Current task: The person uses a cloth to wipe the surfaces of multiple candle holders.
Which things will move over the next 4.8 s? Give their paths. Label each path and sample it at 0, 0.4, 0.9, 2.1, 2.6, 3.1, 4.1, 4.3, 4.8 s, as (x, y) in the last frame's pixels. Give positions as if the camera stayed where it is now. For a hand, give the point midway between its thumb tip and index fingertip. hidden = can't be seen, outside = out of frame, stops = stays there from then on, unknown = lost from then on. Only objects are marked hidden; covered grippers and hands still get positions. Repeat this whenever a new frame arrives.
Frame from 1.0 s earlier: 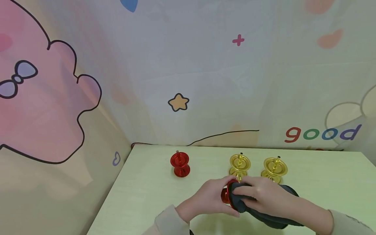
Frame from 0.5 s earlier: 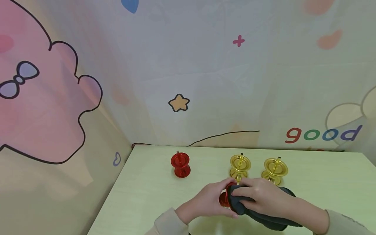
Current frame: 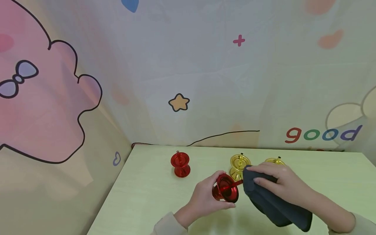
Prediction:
dark gray cloth: (272, 202) (271, 198) (263, 204) (260, 205) (262, 206) (258, 202) stops
left hand: (232, 184) (236, 180) (238, 179) (234, 180) (235, 180) (233, 170) (232, 169) (231, 167) (237, 176)
right hand: (248, 171) (250, 165) (242, 173) (244, 172) (244, 175) (245, 168) (241, 167) (242, 164) (241, 169)

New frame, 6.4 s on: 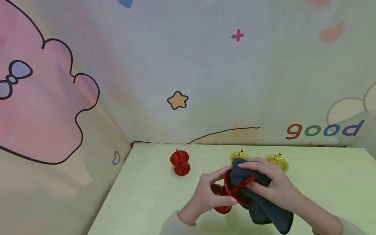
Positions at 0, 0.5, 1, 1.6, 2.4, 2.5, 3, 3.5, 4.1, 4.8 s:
dark gray cloth: (262, 201) (260, 199) (260, 200) (260, 198) (269, 185) (272, 183) (260, 193) (252, 200) (246, 205) (252, 206)
red candle holder: (229, 193) (230, 187) (230, 183) (232, 182) (232, 189) (231, 186) (230, 179) (227, 176) (228, 177) (231, 184)
left hand: (234, 175) (233, 173) (238, 176) (235, 174) (234, 182) (232, 180) (231, 172) (227, 166) stops
right hand: (240, 171) (242, 163) (240, 165) (241, 162) (255, 152) (259, 150) (257, 167) (244, 176) (239, 177) (244, 179)

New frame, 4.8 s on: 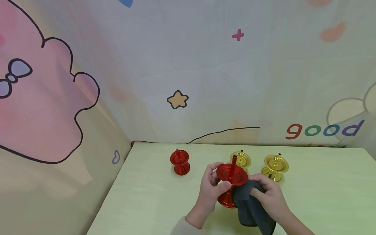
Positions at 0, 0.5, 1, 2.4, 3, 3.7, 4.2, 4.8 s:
dark gray cloth: (251, 206) (257, 207) (255, 206) (263, 209) (255, 206) (262, 206) (263, 209) (277, 203)
red candle holder: (231, 184) (233, 187) (233, 182) (236, 189) (232, 180) (235, 183) (235, 192) (212, 160)
left hand: (226, 166) (227, 166) (229, 166) (230, 166) (230, 166) (228, 166) (232, 173) (212, 152)
right hand: (244, 179) (248, 180) (247, 178) (252, 178) (246, 178) (250, 177) (251, 179) (267, 177)

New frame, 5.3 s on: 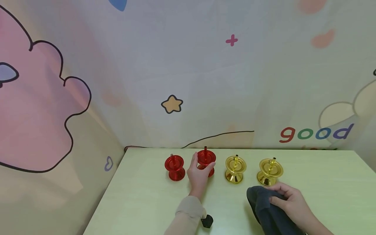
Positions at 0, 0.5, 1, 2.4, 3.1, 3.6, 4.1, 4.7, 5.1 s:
dark gray cloth: (269, 211) (269, 213) (268, 213) (269, 212) (267, 198) (247, 188) (240, 193) (246, 203) (250, 204)
red candle holder: (175, 168) (175, 168) (175, 168) (176, 169) (199, 177) (217, 186) (215, 184) (216, 189) (215, 188)
left hand: (205, 154) (206, 155) (202, 161) (179, 158) (201, 169) (218, 177) (219, 176) (222, 180) (223, 181)
right hand: (262, 188) (263, 190) (262, 190) (263, 188) (258, 170) (236, 162) (225, 171) (228, 174) (234, 175)

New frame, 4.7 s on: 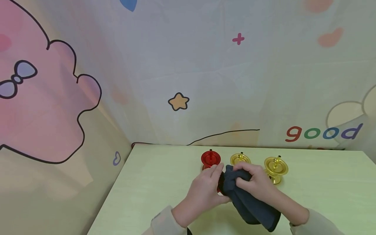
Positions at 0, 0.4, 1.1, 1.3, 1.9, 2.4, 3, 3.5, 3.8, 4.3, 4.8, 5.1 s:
dark gray cloth: (250, 199) (254, 200) (254, 185) (253, 181) (254, 197) (255, 199) (255, 198) (256, 199) (257, 199) (255, 203) (269, 194) (262, 195)
red candle holder: (221, 183) (220, 183) (223, 185) (222, 184) (220, 184) (220, 186) (221, 185) (222, 186) (222, 186) (219, 192) (219, 183) (224, 183)
left hand: (227, 176) (227, 177) (228, 176) (228, 175) (229, 176) (230, 180) (232, 181) (235, 183) (232, 181) (232, 185) (225, 178) (230, 177)
right hand: (233, 170) (239, 171) (233, 173) (229, 178) (231, 177) (232, 183) (234, 182) (235, 181) (236, 180) (232, 186) (247, 166) (241, 166)

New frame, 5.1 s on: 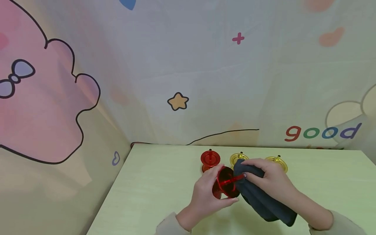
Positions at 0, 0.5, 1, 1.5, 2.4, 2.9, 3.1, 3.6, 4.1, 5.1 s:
dark gray cloth: (262, 195) (260, 201) (260, 204) (262, 205) (261, 206) (258, 204) (259, 205) (261, 206) (258, 204) (258, 204)
red candle holder: (224, 183) (223, 183) (225, 185) (225, 193) (223, 196) (226, 185) (226, 185) (225, 191) (227, 185) (228, 188)
left hand: (230, 177) (231, 176) (232, 179) (236, 186) (232, 178) (232, 178) (234, 180) (232, 179) (234, 180) (232, 184)
right hand: (241, 166) (238, 172) (235, 176) (237, 179) (238, 178) (240, 172) stops

